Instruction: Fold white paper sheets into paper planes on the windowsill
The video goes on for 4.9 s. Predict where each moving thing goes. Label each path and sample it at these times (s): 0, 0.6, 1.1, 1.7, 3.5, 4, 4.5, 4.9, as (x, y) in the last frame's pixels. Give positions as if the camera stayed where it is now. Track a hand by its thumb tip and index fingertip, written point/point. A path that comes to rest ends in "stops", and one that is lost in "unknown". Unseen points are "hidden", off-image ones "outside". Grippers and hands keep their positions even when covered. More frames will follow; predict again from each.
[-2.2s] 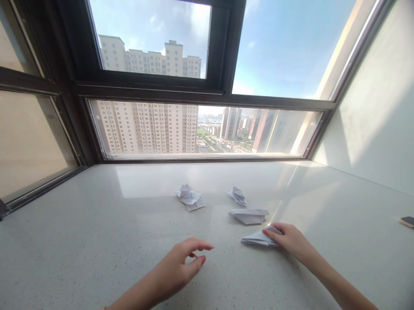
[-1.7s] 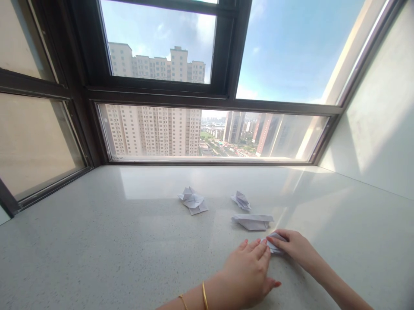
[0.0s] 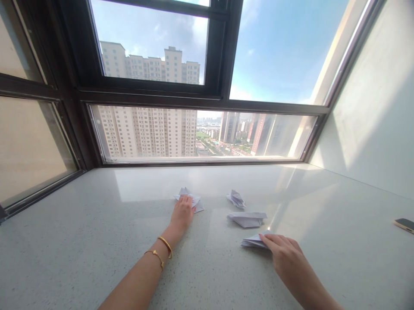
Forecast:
flat folded paper square: (189, 200) (190, 200) (187, 204) (182, 218) (192, 249) stops
left hand: (194, 208)/(195, 202) (193, 208)/(195, 206) (192, 207)/(196, 205) (177, 215)/(182, 217) unknown
right hand: (279, 248)/(258, 238) (278, 243)/(258, 234) (277, 237)/(257, 230) (274, 235)/(260, 233) (266, 245)/(256, 238) (267, 248)/(256, 245) (266, 248)/(256, 240) (262, 246)/(253, 239)

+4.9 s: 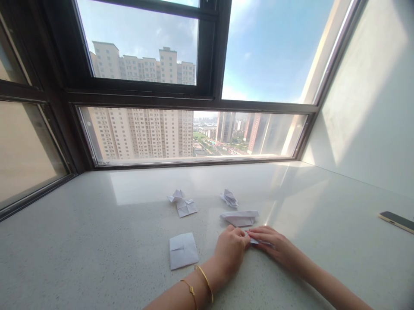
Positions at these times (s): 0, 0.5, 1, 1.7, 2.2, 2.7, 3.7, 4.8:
right hand: (254, 244)/(245, 237) (254, 244)/(246, 237) (256, 245)/(246, 240) (254, 236)/(248, 232) (257, 242)/(251, 235) (249, 232)/(247, 231) (253, 245)/(245, 236) (217, 230)/(213, 221)

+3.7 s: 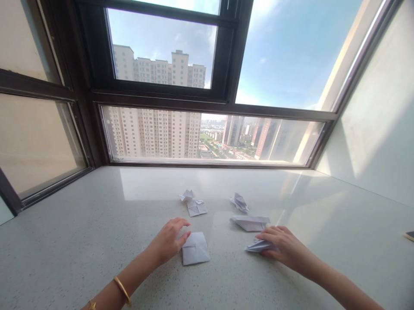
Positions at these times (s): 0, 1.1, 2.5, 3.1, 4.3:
pleated white paper plane: (262, 246) (267, 238) stops
flat folded paper square: (195, 248) (195, 248) (183, 238) (178, 231) hidden
creased paper square with loose flap: (197, 208) (197, 208) (190, 219) (186, 224) (183, 228)
left hand: (189, 234)/(192, 228) (186, 235)/(187, 227) (188, 238)/(181, 220) (182, 227)/(185, 220) (182, 223)/(181, 219)
right hand: (263, 251)/(254, 241) (227, 232)/(223, 223) (199, 220)/(199, 204) (195, 224)/(191, 215) (194, 234)/(195, 217)

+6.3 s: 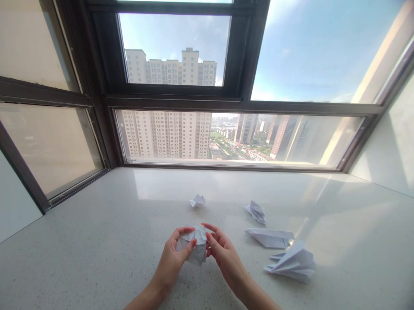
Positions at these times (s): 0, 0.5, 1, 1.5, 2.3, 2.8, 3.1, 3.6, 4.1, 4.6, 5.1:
left hand: (196, 240)/(193, 233) (204, 249)/(196, 235) (201, 246)/(192, 233) (194, 245)/(196, 234) (191, 247)/(194, 234) (190, 242)/(193, 229) (194, 243)/(199, 233) (196, 244)/(201, 236) (193, 244)/(200, 242) (195, 248)/(204, 245) (194, 248)/(203, 245)
right hand: (208, 233)/(202, 226) (211, 235)/(207, 223) (214, 235)/(209, 226) (209, 242)/(209, 240) (208, 243)/(206, 242) (204, 234)/(202, 238) (206, 237)/(207, 241) (211, 236)/(209, 227) (206, 236)/(198, 240) (207, 241)/(201, 243) (207, 240)/(200, 243)

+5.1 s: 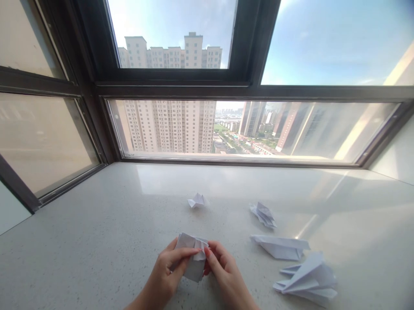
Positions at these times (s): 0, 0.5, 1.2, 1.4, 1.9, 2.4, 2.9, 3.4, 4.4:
creased paper square with loose flap: (193, 257) (191, 251) (191, 251) (188, 249) (190, 251) (190, 252) (192, 267) (193, 275) hidden
half-open folded paper piece: (197, 201) (197, 201) (197, 201) (197, 201) (195, 203) (199, 220) (187, 251) (195, 258) (199, 271)
left hand: (191, 258)/(201, 253) (187, 248)/(195, 237) (192, 249)/(196, 240) (189, 246)/(192, 237) (189, 247)/(193, 240) (180, 237)/(195, 237) (189, 244)/(196, 238) (196, 256)/(201, 241) (199, 262)/(199, 262)
right hand: (206, 249)/(197, 250) (206, 236)/(202, 234) (208, 233)/(206, 223) (208, 219)/(203, 208) (200, 211)/(193, 199) (211, 230)/(207, 225) (204, 261)/(197, 257) (204, 263)/(203, 244) (208, 255)/(207, 260)

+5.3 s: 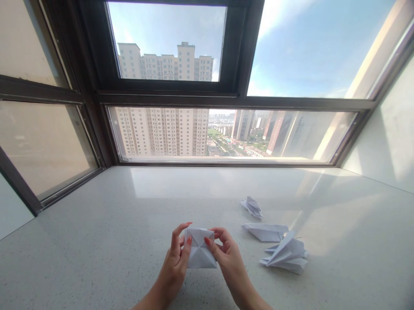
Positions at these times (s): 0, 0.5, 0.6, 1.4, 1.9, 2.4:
left hand: (191, 241)/(189, 225) (202, 252)/(204, 236) (200, 250)/(202, 233) (203, 252)/(204, 239) (204, 254)/(204, 238) (204, 255)/(205, 234)
right hand: (208, 239)/(209, 238) (209, 239)/(211, 230) (210, 238)/(212, 227) (206, 238)/(205, 250) (206, 238)/(213, 254) (208, 234)/(208, 247)

